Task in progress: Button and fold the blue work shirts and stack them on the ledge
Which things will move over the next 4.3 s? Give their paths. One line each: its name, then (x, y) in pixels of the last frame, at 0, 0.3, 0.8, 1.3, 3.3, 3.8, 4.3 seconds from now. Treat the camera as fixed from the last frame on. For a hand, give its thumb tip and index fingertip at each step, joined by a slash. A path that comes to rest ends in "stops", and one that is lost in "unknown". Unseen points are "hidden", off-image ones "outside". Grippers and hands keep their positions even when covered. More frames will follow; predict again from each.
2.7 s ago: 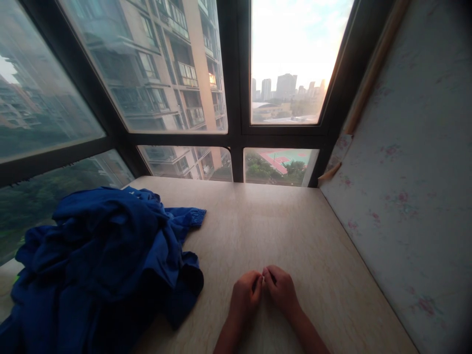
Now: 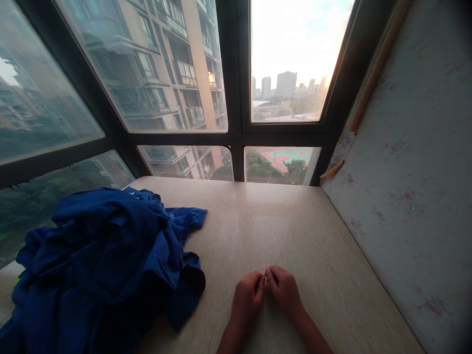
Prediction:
blue work shirt with yellow stripes: (108, 252) (108, 252) (108, 252) (108, 252) (290, 301) (297, 305) (316, 316)
left hand: (263, 279)/(266, 285) (263, 279)/(266, 286) (264, 281)/(268, 286) (165, 232)/(145, 214) (193, 294)/(195, 275) unknown

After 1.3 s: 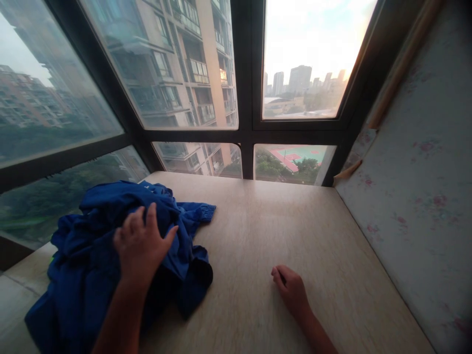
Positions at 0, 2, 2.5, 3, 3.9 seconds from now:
blue work shirt with yellow stripes: (125, 246) (296, 301) (304, 306) (327, 322) (283, 275)
left hand: (175, 224)/(158, 207) (201, 285)/(203, 267) unknown

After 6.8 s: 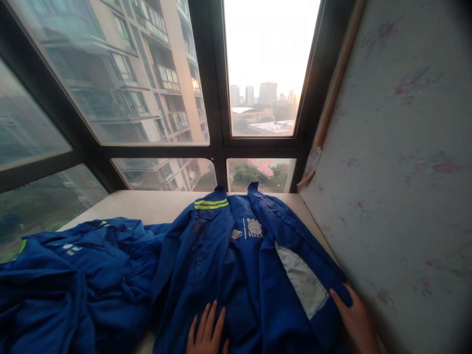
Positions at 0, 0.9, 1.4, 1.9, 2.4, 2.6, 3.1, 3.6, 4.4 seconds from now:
blue work shirt with yellow stripes: (247, 275) (242, 285) (245, 278) (246, 278) (245, 280) (247, 280) (247, 284) (247, 282) (247, 280)
left hand: (219, 344)/(226, 309) (204, 339)/(213, 311) (221, 308)/(225, 295) (225, 344)/(233, 327) (250, 345)/(247, 350) (255, 343)/(255, 345) (245, 321)/(244, 328) (244, 323)/(245, 322) (245, 321)/(248, 329)
right hand: (334, 290)/(336, 282) (270, 332)/(257, 317) (266, 329)/(258, 313) (278, 321)/(272, 310) (256, 319)/(245, 294) (264, 311)/(254, 313) (265, 328)/(259, 316) (258, 332)/(253, 314) (257, 337)/(255, 328)

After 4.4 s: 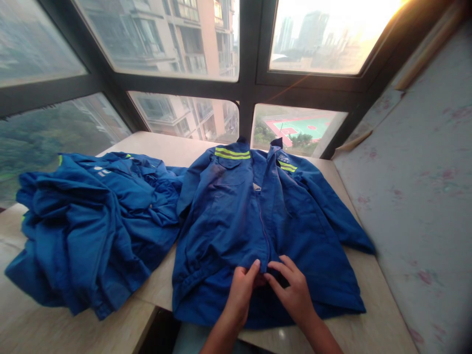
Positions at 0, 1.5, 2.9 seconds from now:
left hand: (260, 259)/(260, 266) (263, 255)/(262, 275) (270, 262)/(265, 276)

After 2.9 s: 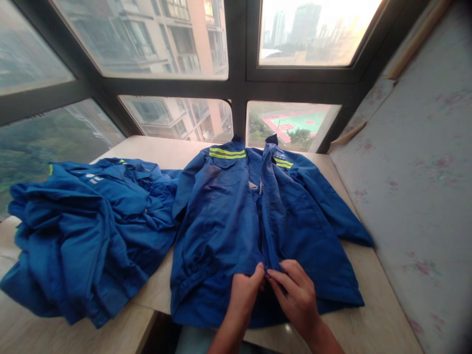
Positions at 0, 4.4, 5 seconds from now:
blue work shirt with yellow stripes: (262, 229) (260, 245) (260, 241)
left hand: (266, 262)/(262, 275) (267, 283)/(271, 289) (265, 215)/(259, 216)
right hand: (275, 276)/(267, 274) (265, 206)/(262, 207) (267, 204)/(264, 205)

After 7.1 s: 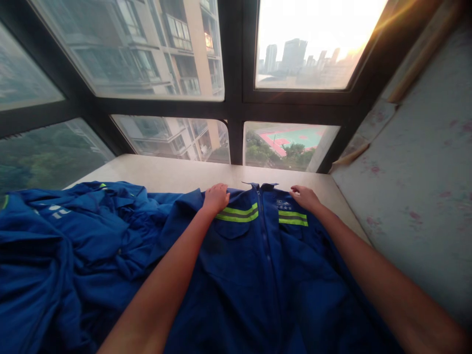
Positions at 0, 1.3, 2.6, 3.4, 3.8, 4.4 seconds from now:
blue work shirt with yellow stripes: (269, 290) (283, 349) (281, 346) (275, 306) (277, 316) (279, 330)
left hand: (234, 195)/(231, 191) (222, 253)/(230, 247) (232, 218)/(240, 211) (241, 180)/(239, 192) (240, 204)/(235, 200) (236, 214)/(239, 219)
right hand: (291, 193)/(290, 190) (325, 235)/(311, 229) (313, 207)/(303, 207) (303, 185)/(300, 196) (309, 194)/(304, 199) (310, 209)/(302, 212)

